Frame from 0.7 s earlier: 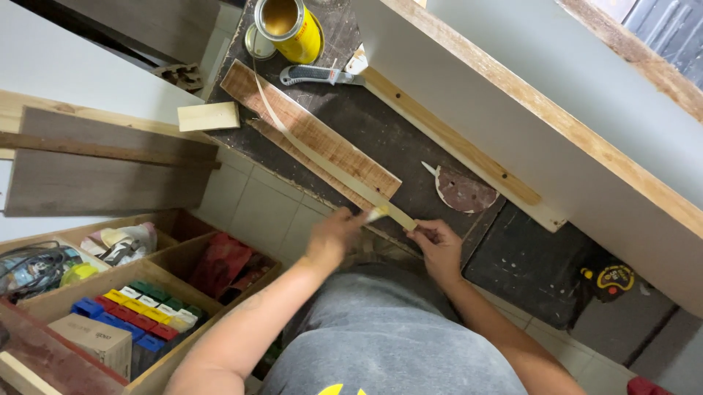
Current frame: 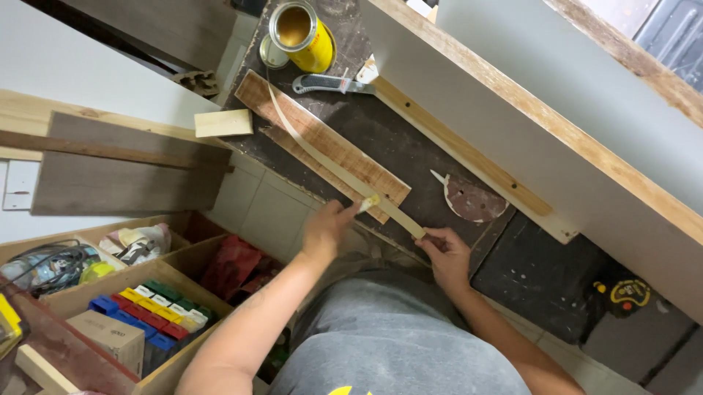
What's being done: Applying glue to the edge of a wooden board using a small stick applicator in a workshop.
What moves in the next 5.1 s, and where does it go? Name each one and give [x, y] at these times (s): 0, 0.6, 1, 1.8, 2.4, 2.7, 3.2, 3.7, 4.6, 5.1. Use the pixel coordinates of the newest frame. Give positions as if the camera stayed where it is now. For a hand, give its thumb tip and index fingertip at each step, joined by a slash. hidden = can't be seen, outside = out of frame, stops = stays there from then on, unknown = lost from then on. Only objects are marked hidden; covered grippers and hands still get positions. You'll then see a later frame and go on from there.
small wooden applicator stick: [364, 205] [343, 192] [330, 183] [363, 225] [287, 180] [262, 139] [281, 133] [281, 129] stops
beige edge banding strip: [333, 167] [333, 165] [329, 164] [337, 166] [351, 61] [351, 61] [351, 61] [348, 40] [296, 24] [296, 24]
round metal can lid: [272, 53] [272, 53] [272, 53] [272, 53] [272, 53] [272, 53] [272, 53] [272, 53] [291, 53] outside
left hand: [349, 209]/[345, 217] [330, 186]/[328, 203] [322, 176]/[323, 195] [352, 232]/[359, 226] [280, 190]/[280, 170] [265, 155]/[264, 144] [274, 145]/[280, 125] [270, 140]/[276, 123] [286, 67]/[287, 27] [267, 16]/outside
right hand: [420, 241]/[424, 230] [421, 239]/[425, 229] [421, 239]/[424, 229] [424, 235]/[430, 222] [425, 214]/[424, 205] [389, 191]/[390, 187] [318, 106]/[327, 100] [344, 73]/[345, 60] [315, 81]/[318, 82] [298, 60]/[309, 44]

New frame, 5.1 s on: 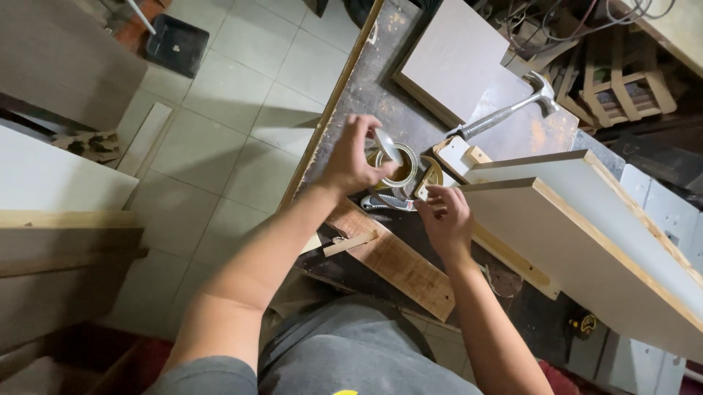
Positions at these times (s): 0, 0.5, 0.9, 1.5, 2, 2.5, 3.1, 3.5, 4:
round metal can lid: [387, 146] [407, 156] [398, 160] [393, 162] [392, 165] stops
left hand: [395, 167]/[379, 128] [387, 188]/[404, 139] [393, 190]/[395, 147] [383, 183]/[384, 161] [384, 182]/[384, 165] [391, 179]/[383, 174] [384, 169]/[383, 162] [392, 201]/[396, 193] [395, 200]/[403, 193]
right hand: [416, 201]/[428, 189] [399, 188]/[407, 171] [381, 192]/[402, 142] [388, 188]/[402, 146] [384, 190]/[398, 140] [368, 166]/[378, 120] [368, 155]/[370, 134] [352, 129]/[364, 141] [360, 129]/[371, 135]

